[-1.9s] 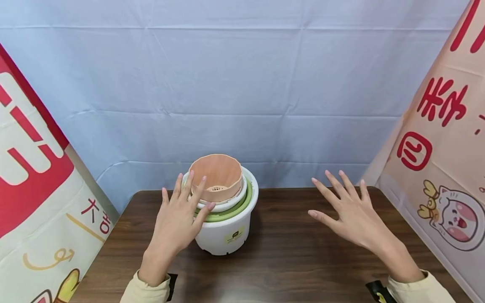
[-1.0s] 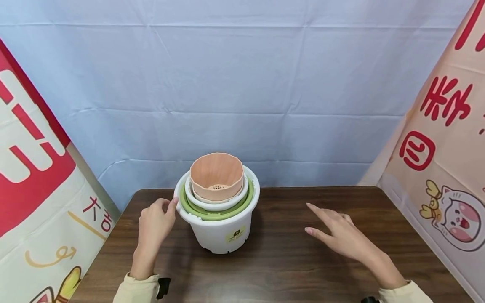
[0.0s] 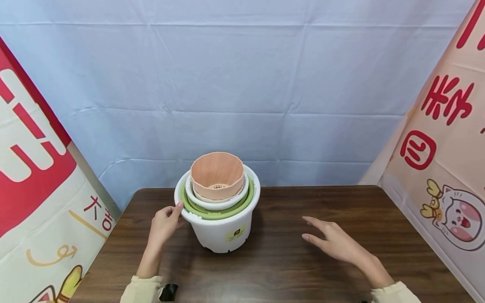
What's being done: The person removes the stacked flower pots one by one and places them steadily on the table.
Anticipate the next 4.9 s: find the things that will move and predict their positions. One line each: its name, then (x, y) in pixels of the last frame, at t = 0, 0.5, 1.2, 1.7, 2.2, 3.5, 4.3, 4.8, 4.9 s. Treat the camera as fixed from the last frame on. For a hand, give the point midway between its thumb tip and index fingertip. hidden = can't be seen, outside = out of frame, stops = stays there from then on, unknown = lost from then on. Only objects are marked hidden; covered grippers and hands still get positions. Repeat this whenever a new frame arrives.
right hand: (307, 226) (300, 219) (281, 206) (262, 193) (254, 184) (244, 177) stops

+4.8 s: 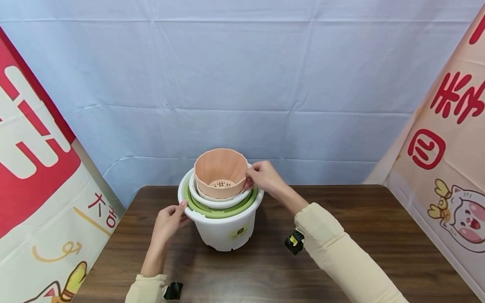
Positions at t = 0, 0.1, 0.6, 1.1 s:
peach plastic flower pot: (221, 173) (221, 172) (226, 166) (231, 158)
right hand: (251, 176) (251, 176) (258, 169) (267, 161)

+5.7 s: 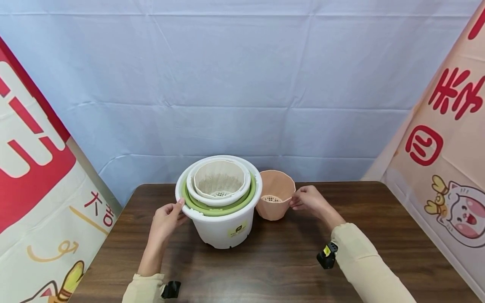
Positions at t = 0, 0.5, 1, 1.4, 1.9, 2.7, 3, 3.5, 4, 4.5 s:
right hand: (297, 196) (297, 193) (294, 185) (289, 179) (278, 174) (263, 173) (260, 176) (255, 175) (251, 174) (249, 175)

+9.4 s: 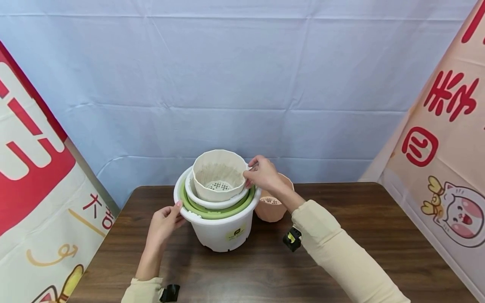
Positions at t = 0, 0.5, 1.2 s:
cream ribbed flower pot: (220, 175) (221, 172) (226, 165)
right hand: (252, 170) (255, 166) (263, 156)

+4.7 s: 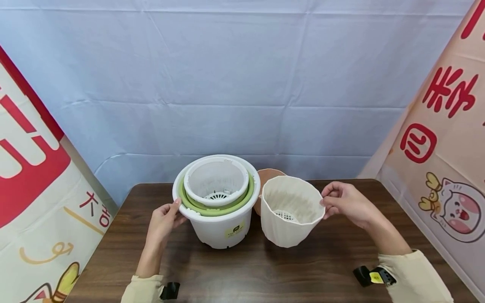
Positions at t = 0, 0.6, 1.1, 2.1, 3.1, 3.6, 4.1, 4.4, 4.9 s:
cream ribbed flower pot: (291, 210) (281, 227) (278, 232) stops
right hand: (326, 200) (313, 216) (308, 221) (306, 224) (307, 206) (305, 197) (302, 191) (296, 186) (288, 178)

